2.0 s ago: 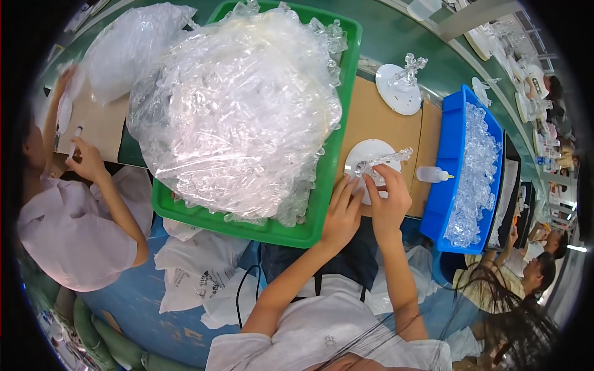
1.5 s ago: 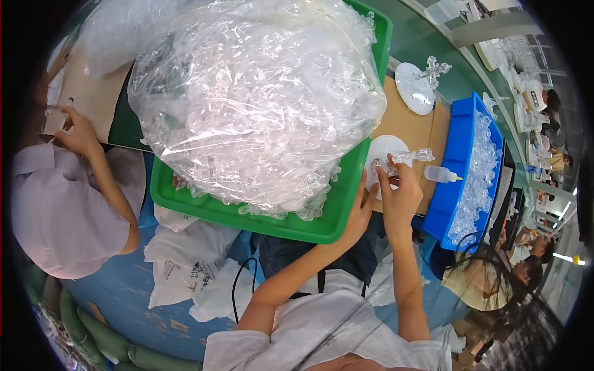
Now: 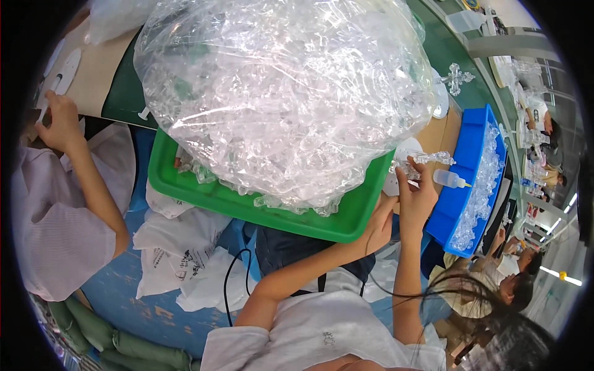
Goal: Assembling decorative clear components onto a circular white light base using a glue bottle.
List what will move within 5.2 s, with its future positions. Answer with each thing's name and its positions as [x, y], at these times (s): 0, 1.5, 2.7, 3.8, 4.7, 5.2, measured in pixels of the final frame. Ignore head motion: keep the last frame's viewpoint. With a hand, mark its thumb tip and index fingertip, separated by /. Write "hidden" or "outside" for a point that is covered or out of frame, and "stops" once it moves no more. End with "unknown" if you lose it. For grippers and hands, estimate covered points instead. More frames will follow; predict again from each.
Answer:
clear plastic figurine: [402, 168] [399, 163] [384, 152] [379, 148] [388, 160] [388, 160]
small clear plastic ornament: hidden hidden hidden hidden [453, 191] [379, 210]
left hand: [388, 212]/[399, 199] [394, 173]/[398, 150] [381, 150]/[368, 144] [373, 148]/[366, 146] [372, 185]/[382, 164] [396, 232]/[408, 206]
right hand: [398, 168]/[411, 162] [412, 164]/[409, 158] [398, 213]/[412, 195] [381, 212]/[395, 193] [463, 197]/[468, 198] [409, 228]/[413, 219]

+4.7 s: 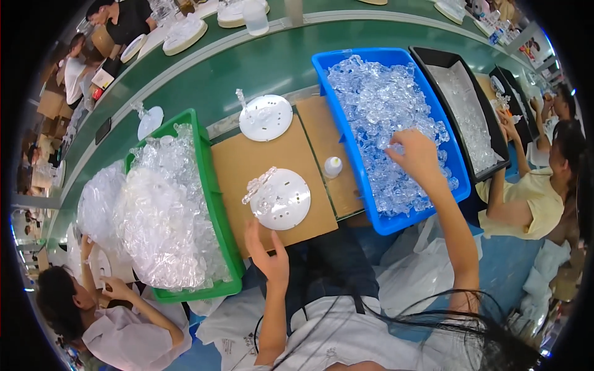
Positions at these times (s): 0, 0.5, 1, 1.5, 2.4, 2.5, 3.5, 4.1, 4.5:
white round base with clear cross: [149, 123] [149, 123] [149, 123] [149, 123] [211, 87] [221, 62] [284, 135] stops
small glue bottle with yellow tip: [332, 167] [332, 167] [332, 167] [332, 167] [332, 167] [332, 167] [332, 167] [332, 237] [316, 242]
small clear plastic ornament: [390, 148] [309, 239] [291, 219] [285, 216] [298, 209] stops
left hand: [272, 234]/[256, 220] [314, 254]/[300, 230] [282, 241]/[277, 227] [286, 240]/[280, 222] [292, 244]/[288, 230] [292, 243]/[289, 228] [284, 241]/[278, 224] [297, 241]/[292, 221] [293, 242]/[292, 219]
right hand: [390, 150]/[396, 144] [321, 243]/[315, 235] [295, 221]/[288, 216] [291, 222]/[281, 214] [218, 57]/[224, 51] [236, 34]/[241, 27] [343, 183]/[352, 148] [323, 248]/[342, 228] [310, 250]/[321, 230]

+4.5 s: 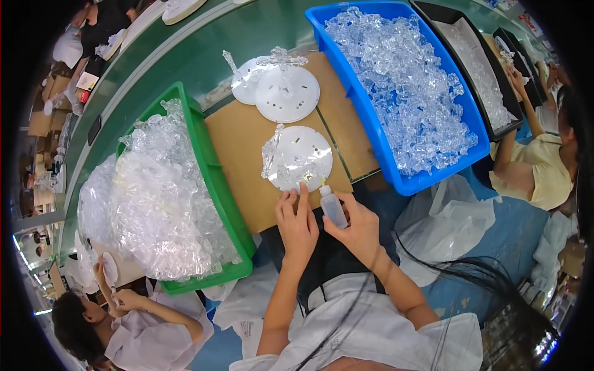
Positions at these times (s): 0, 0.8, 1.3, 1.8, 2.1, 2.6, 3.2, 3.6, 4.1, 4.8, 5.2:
white round base with clear cross: [299, 160] [301, 153] [302, 153] [303, 153] [302, 153] [301, 153] [302, 152] [301, 152] [301, 153] [188, 70] [200, 35]
small glue bottle with yellow tip: [332, 208] [336, 198] [337, 207] [333, 213] [330, 211] [318, 208] [314, 211] [314, 212] [341, 203] [352, 143] [345, 143]
left hand: [307, 209]/[304, 185] [320, 204]/[313, 177] [314, 206]/[313, 176] [306, 209]/[315, 176] [299, 211]/[299, 184] [291, 198]/[288, 178] [288, 198]/[284, 176] [284, 197]/[276, 175] [282, 163]/[263, 149] [146, 58]/[139, 67] [181, 27]/[178, 27]
right hand: [326, 217]/[337, 194] [330, 207]/[338, 186] [331, 217]/[339, 196] [328, 225]/[334, 200] [325, 223]/[332, 199] [316, 219]/[321, 196] [315, 222]/[318, 198] [316, 222]/[320, 199] [340, 211]/[346, 189] [339, 161]/[361, 131] [386, 214]/[384, 203]

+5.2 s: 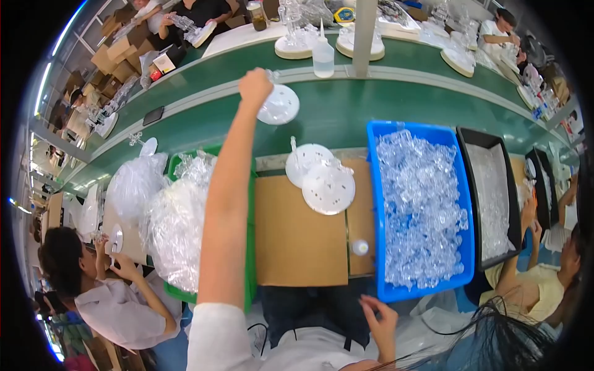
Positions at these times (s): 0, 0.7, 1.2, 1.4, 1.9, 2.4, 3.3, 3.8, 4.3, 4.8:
white round base with clear cross: [277, 104] [316, 122] stops
white round base with clear cross: [306, 164] [306, 164] [288, 178] [295, 211] [291, 228] stops
white round base with clear cross: [329, 188] [329, 188] [338, 174] [341, 181] [340, 186] stops
clear plastic figurine: hidden hidden hidden hidden hidden [233, 180] [291, 228] [295, 225] [302, 225] [316, 224]
left hand: [263, 82]/[260, 79] [298, 157]/[288, 141] [274, 159]/[279, 148] [285, 186]/[298, 173] [288, 301]/[290, 292] [305, 296]/[308, 286] [300, 239]/[282, 222] [326, 258]/[310, 240] [328, 270]/[321, 249] [325, 270]/[320, 249]
right hand: [367, 306]/[369, 297] [410, 241]/[418, 211] [353, 150]/[354, 141] [352, 157]/[349, 146] [228, 188]/[228, 169] [232, 191]/[234, 170] [292, 230]/[299, 216] [295, 223]/[305, 214] [302, 225]/[316, 218] [313, 220]/[329, 213]

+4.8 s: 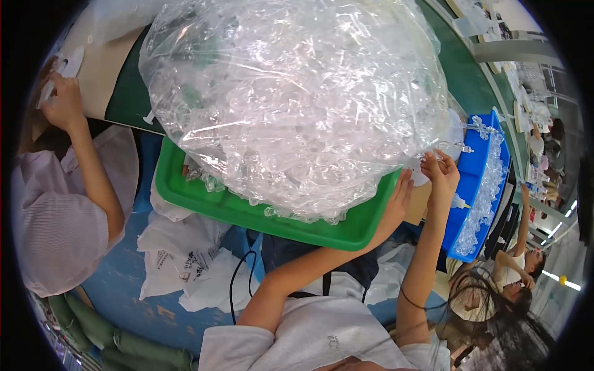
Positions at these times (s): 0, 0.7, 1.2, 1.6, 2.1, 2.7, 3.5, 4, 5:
white round base with clear cross: hidden hidden hidden hidden [469, 73] [421, 84] stops
clear plastic figurine: [426, 156] [421, 151] [413, 151] [387, 158] stops
small clear plastic ornament: hidden hidden hidden hidden hidden hidden hidden [467, 191] [388, 180]
left hand: [399, 202]/[407, 180] [398, 204]/[406, 181] [405, 192]/[407, 163] [395, 193]/[393, 169] [387, 195]/[387, 172] [382, 198]/[382, 174] [381, 198]/[387, 174] [385, 202]/[391, 178] [379, 208]/[391, 180]
right hand: [426, 150]/[432, 150] [416, 151]/[427, 148] [411, 154]/[427, 147] [483, 52]/[493, 37] [449, 45]/[446, 41] [460, 188]/[468, 178] [464, 185]/[469, 172] [467, 196]/[476, 187] [403, 192]/[414, 187]

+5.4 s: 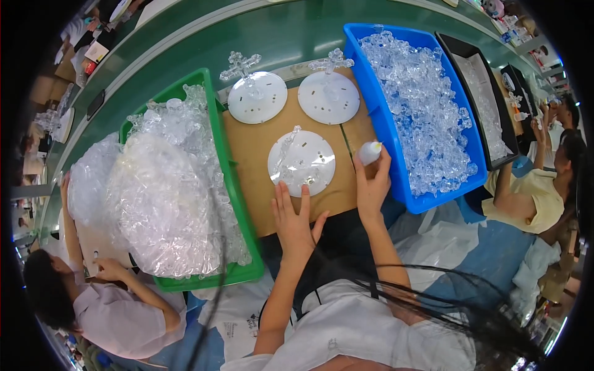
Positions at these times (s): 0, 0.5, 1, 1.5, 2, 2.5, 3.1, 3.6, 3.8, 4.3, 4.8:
white round base with clear cross: [302, 163] [302, 163] [302, 163] [315, 160] [320, 155] [319, 155] [320, 155] [324, 154] [322, 155] [248, 21] [292, 34]
small glue bottle with yellow tip: [369, 153] [343, 210] [338, 216] [354, 211] [361, 210] [343, 211] [334, 212] [359, 207] [368, 158] [373, 144] [373, 144]
left hand: [325, 212]/[305, 186] [327, 209]/[312, 183] [322, 209]/[311, 184] [339, 208]/[324, 182] [339, 212]/[325, 187] [317, 204]/[306, 180] [313, 198]/[299, 171] [312, 181]/[286, 157] [307, 146]/[285, 131] outside [265, 41]/[258, 29]
right hand: [353, 164]/[379, 147] [335, 219]/[346, 200] [329, 226]/[339, 206] [343, 222]/[353, 202] [348, 221]/[360, 200] [333, 223]/[343, 203] [326, 225]/[335, 206] [346, 216]/[358, 196] [347, 170]/[368, 152] [347, 180]/[368, 155] [387, 235]/[388, 220]

